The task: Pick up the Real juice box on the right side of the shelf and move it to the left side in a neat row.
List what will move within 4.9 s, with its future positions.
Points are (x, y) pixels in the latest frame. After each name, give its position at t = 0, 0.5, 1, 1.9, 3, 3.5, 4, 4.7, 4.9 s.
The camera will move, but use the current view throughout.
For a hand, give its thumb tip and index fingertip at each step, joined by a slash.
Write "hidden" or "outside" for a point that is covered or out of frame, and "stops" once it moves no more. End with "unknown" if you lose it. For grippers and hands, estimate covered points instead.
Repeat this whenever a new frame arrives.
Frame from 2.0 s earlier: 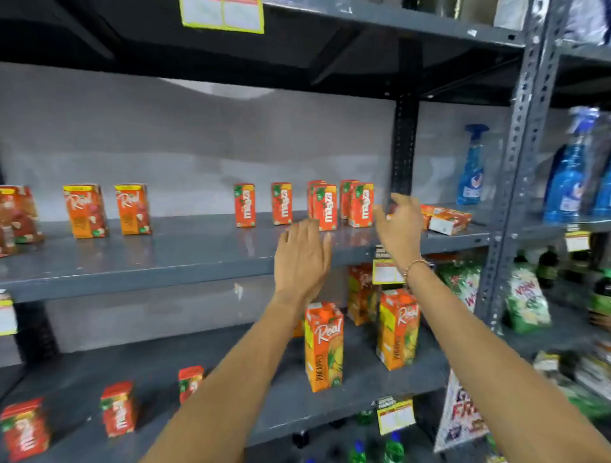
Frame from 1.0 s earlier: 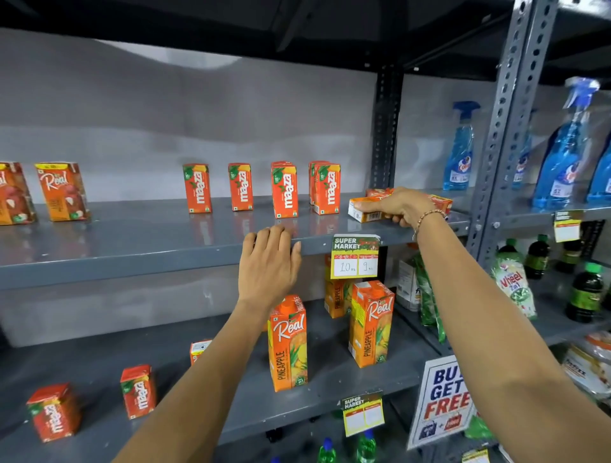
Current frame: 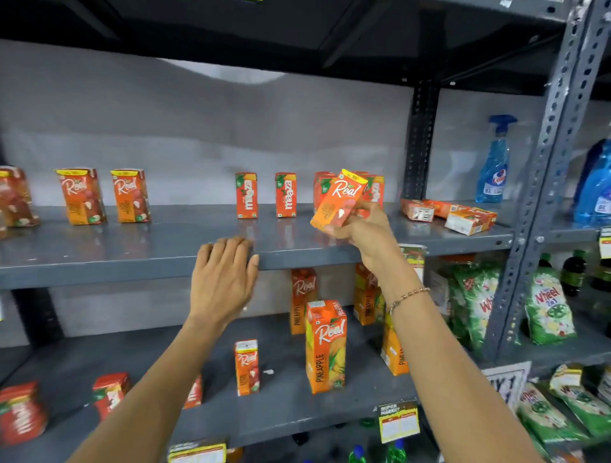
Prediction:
small orange Real juice box: (339, 201) (102, 206) (35, 203) (30, 205) stops
small orange Real juice box: (470, 221) (470, 221) (470, 221) (470, 221) (470, 221) (473, 218) (422, 205) (167, 203) (119, 200)
left hand: (252, 256)/(242, 251) (4, 268)/outside outside outside (384, 250)/(375, 244) (386, 249)/(375, 240) (360, 254)/(349, 243) (54, 261)/(53, 260) (16, 264)/(17, 259)
right hand: (323, 225)/(346, 202) (97, 247)/(122, 212) (34, 237)/(55, 205) (54, 223)/(89, 202) (478, 211)/(499, 227) (461, 216)/(487, 220) (408, 232)/(421, 212) (158, 234)/(178, 205) (110, 226)/(135, 199)

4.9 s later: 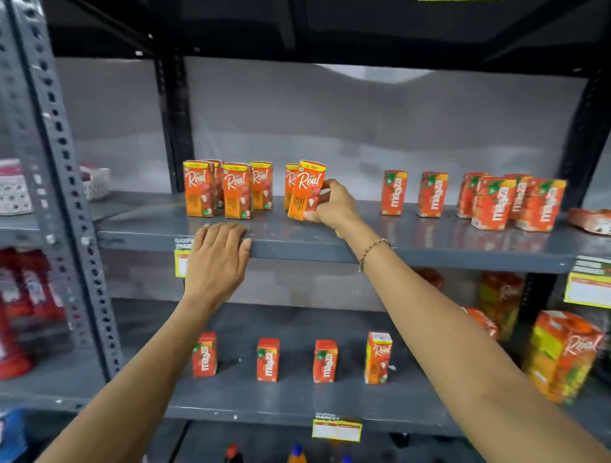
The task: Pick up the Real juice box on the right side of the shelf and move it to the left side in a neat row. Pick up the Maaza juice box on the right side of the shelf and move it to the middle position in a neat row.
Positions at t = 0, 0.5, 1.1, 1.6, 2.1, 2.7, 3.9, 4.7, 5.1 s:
small orange Real juice box: (306, 191) (278, 192) stops
small red Maaza juice box: (591, 221) (591, 221) (591, 221) (591, 221) (591, 221) (597, 222) (460, 194) (388, 199) (389, 198)
left hand: (244, 237)/(237, 233) (245, 238)/(237, 234) (251, 234)/(245, 234) (403, 245)/(387, 249) (546, 257)/(520, 253) (542, 257)/(520, 246) (359, 243)/(344, 238) (339, 248)/(328, 240) (340, 248)/(329, 241)
right hand: (301, 213)/(314, 191) (273, 212)/(290, 187) (304, 210)/(312, 194) (499, 214)/(493, 206) outside outside (453, 221)/(462, 203) (382, 216)/(397, 200) (383, 218)/(396, 201)

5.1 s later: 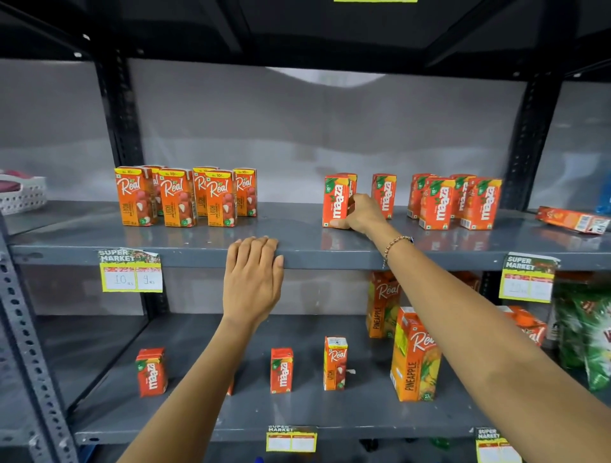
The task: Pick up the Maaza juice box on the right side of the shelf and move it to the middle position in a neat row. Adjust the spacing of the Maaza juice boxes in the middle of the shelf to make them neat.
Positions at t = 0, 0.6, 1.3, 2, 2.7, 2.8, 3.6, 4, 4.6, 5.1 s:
small red Maaza juice box: (335, 201) (335, 201) (335, 201) (335, 201) (335, 201) (335, 201) (335, 201) (335, 198) (348, 199) (351, 200)
small red Maaza juice box: (574, 221) (574, 221) (578, 221) (583, 209) (468, 196) (435, 195) (376, 202) (378, 198) (393, 200) (392, 201)
left hand: (277, 254)/(269, 247) (436, 259)/(417, 249) (486, 255)/(467, 244) (488, 256)/(468, 245) (349, 247)/(332, 245) (324, 245)/(307, 241) (307, 237)/(298, 251) (353, 217)/(320, 206) (363, 213)/(329, 201) (364, 219)/(333, 201)
right hand: (328, 221)/(343, 204) (536, 208)/(535, 200) (598, 214)/(597, 222) (573, 230)/(586, 221) (462, 223)/(468, 203) (432, 224)/(438, 204) (370, 221)/(381, 204) (359, 213)/(390, 195) (379, 216)/(403, 198) (378, 217)/(403, 197)

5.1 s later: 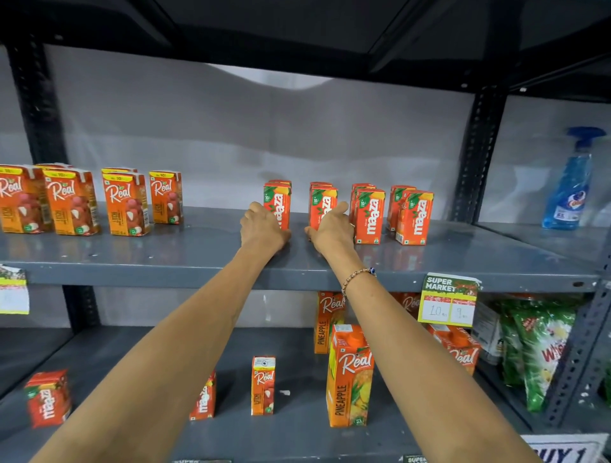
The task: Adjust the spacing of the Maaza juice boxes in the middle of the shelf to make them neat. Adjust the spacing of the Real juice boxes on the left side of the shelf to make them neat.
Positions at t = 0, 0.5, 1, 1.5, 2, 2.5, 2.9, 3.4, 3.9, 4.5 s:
small orange Real juice box: (72, 201) (72, 201) (72, 201) (64, 200) (75, 198) (91, 198) (92, 198) (90, 199) stops
small orange Real juice box: (126, 203) (126, 203) (126, 203) (146, 203) (169, 200) (186, 200) (185, 201) stops
left hand: (291, 230)/(259, 210) (294, 231)/(263, 209) (265, 234)/(240, 228) (79, 231)/(51, 221) (88, 223)/(47, 200) (102, 224)/(69, 202) (102, 225)/(69, 202) (103, 223)/(59, 200) (152, 225)/(118, 202) (160, 227)/(132, 203)
right hand: (306, 229)/(335, 208) (306, 228)/(334, 207) (301, 238)/(318, 230) (110, 232)/(143, 218) (98, 220)/(150, 200) (122, 222)/(164, 204) (121, 221)/(163, 202) (118, 226)/(167, 208) (243, 233)/(278, 233) (255, 227)/(289, 215)

